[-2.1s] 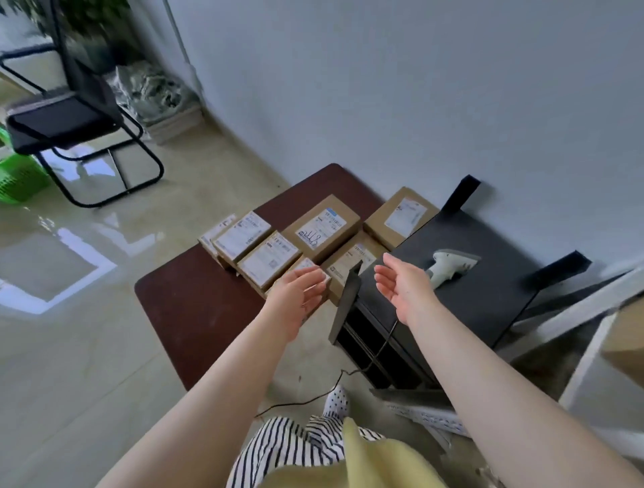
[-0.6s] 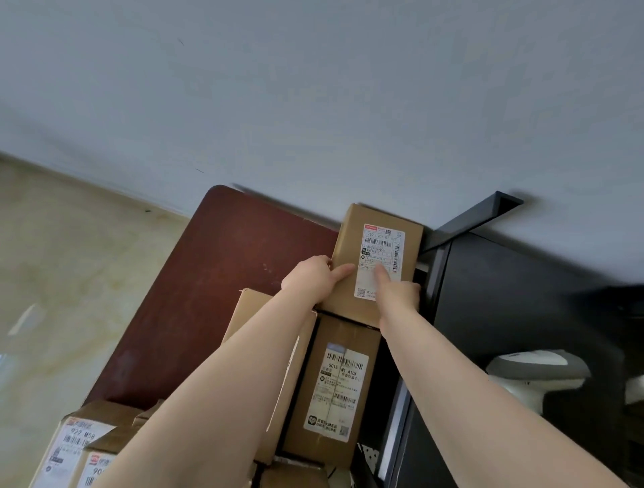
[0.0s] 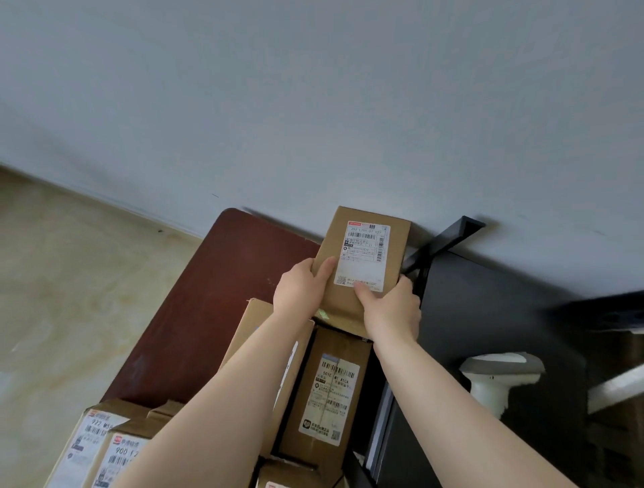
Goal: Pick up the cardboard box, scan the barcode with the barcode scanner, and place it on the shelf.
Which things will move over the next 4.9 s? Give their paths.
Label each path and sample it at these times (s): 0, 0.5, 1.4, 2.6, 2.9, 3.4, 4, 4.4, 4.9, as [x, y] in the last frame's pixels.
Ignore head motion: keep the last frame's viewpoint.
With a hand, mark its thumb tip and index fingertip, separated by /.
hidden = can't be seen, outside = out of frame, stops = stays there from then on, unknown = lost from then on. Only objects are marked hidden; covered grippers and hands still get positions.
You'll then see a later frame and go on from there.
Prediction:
cardboard box with red-marked label: [361, 266] [375, 267] [422, 474] [430, 445] [433, 448] outside outside outside [412, 404]
grey handheld barcode scanner: [496, 380] [496, 380] [496, 380] outside outside outside outside outside [528, 409]
left hand: [330, 256]/[323, 280] [335, 262]/[315, 271] outside/[306, 411] outside/[324, 377] outside/[328, 382] outside/[382, 409] outside/[384, 392] outside/[384, 395] [395, 478]/[322, 333]
right hand: [358, 279]/[395, 278] [401, 284]/[426, 258] [518, 442]/[531, 419] outside outside outside outside outside [524, 425]/[529, 421]

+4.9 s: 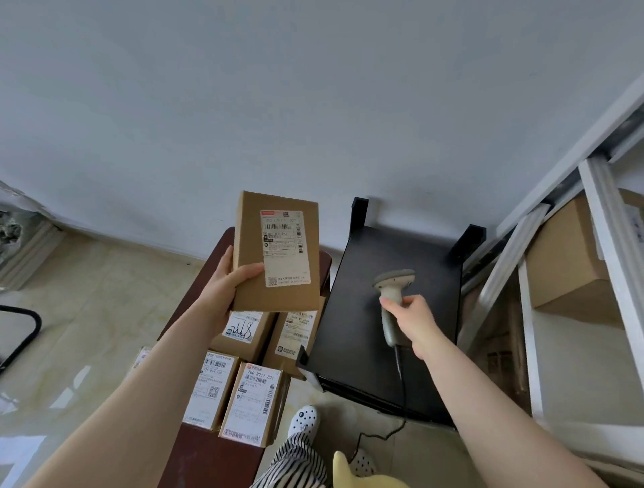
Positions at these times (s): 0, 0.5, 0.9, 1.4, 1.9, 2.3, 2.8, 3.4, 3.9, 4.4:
cardboard box with red-marked label: [279, 252] [292, 256] [308, 253] [390, 387] outside outside outside outside outside outside
left hand: [266, 270]/[255, 245] [278, 272]/[272, 250] [292, 273]/[292, 253] [365, 417]/[353, 359] outside outside outside outside outside outside
right hand: [379, 297]/[393, 303] [384, 296]/[396, 302] [386, 299]/[407, 305] [434, 406]/[414, 367] outside outside outside outside outside outside

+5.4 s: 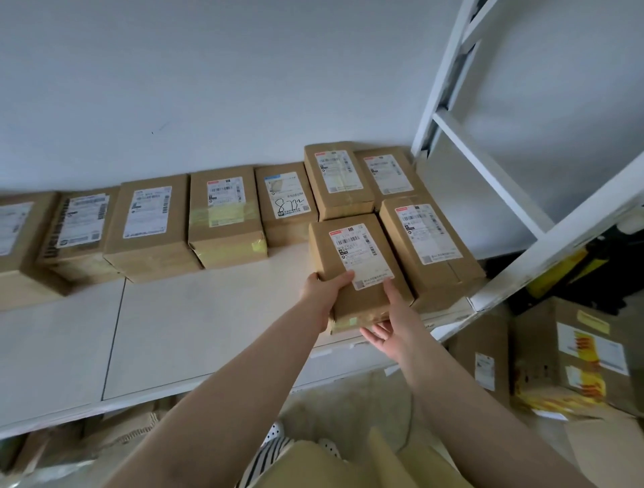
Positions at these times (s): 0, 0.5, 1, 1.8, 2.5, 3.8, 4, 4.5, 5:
left hand: [354, 273]/[337, 276] [353, 273]/[335, 276] [328, 280]/[309, 286] outside outside outside outside outside outside
right hand: [382, 280]/[380, 300] [381, 280]/[379, 300] [366, 310]/[372, 326] outside outside outside outside outside outside

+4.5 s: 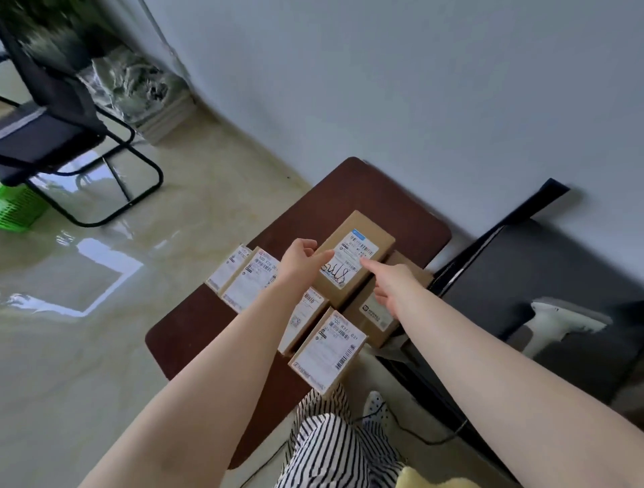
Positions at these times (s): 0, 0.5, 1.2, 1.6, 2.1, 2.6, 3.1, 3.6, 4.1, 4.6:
grey handheld barcode scanner: [551, 324] [551, 324] [551, 324] [551, 324] [551, 324] [548, 325] [601, 277] [575, 253] [571, 268] [556, 285]
cardboard box with blue-marked label and handwriting: [349, 256] [351, 256] [364, 184] [430, 179] [504, 207] [468, 219] [465, 219] [463, 223] [466, 220] [466, 217]
left hand: [331, 247]/[314, 239] [342, 245]/[327, 239] [355, 172]/[343, 189] [423, 179]/[395, 170] [495, 216]/[459, 181] [468, 227]/[423, 190] [467, 228]/[418, 192] [468, 233]/[418, 193] [468, 230]/[418, 192] [468, 226]/[417, 189]
right hand: [358, 254]/[374, 266] [353, 256]/[356, 267] [373, 186]/[397, 185] [447, 193]/[458, 178] [524, 239]/[546, 223] [519, 319]/[556, 343] [622, 273]/[578, 268] [591, 242]/[544, 248] [586, 257]/[540, 260] [573, 276]/[528, 282]

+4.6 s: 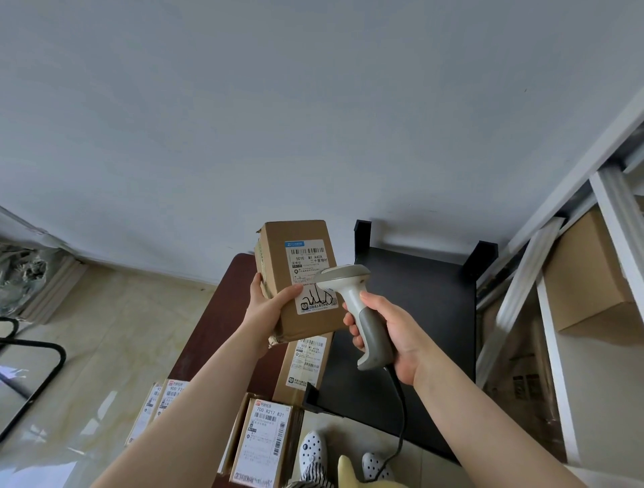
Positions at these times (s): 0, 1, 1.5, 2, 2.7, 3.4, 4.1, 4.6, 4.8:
grey handheld barcode scanner: [355, 305] [391, 315] stops
cardboard box with blue-marked label and handwriting: [303, 279] [279, 295] [305, 285] [375, 406] outside outside hidden hidden outside
left hand: [301, 286]/[265, 273] [278, 305]/[252, 294] [301, 303]/[284, 283] [361, 450]/[350, 374] outside unknown
right hand: [357, 295]/[342, 310] [385, 316]/[395, 321] [368, 290]/[380, 296] [391, 463]/[394, 411] outside unknown

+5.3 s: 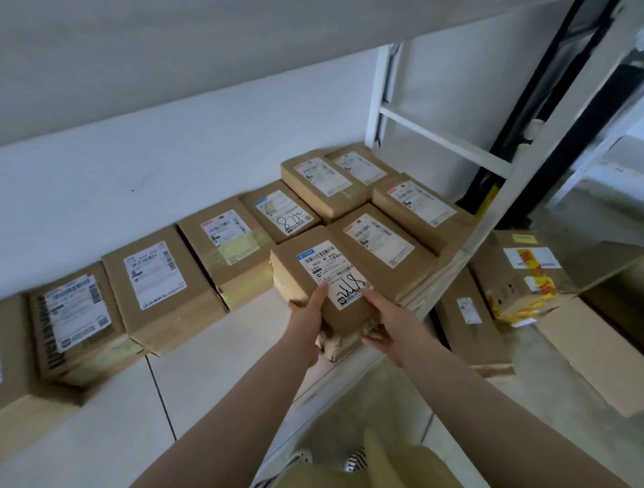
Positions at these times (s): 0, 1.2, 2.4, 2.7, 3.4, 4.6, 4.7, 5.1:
left hand: [327, 285]/[310, 303] [333, 277]/[313, 294] outside unknown
right hand: [358, 291]/[368, 306] [357, 289]/[363, 307] outside unknown

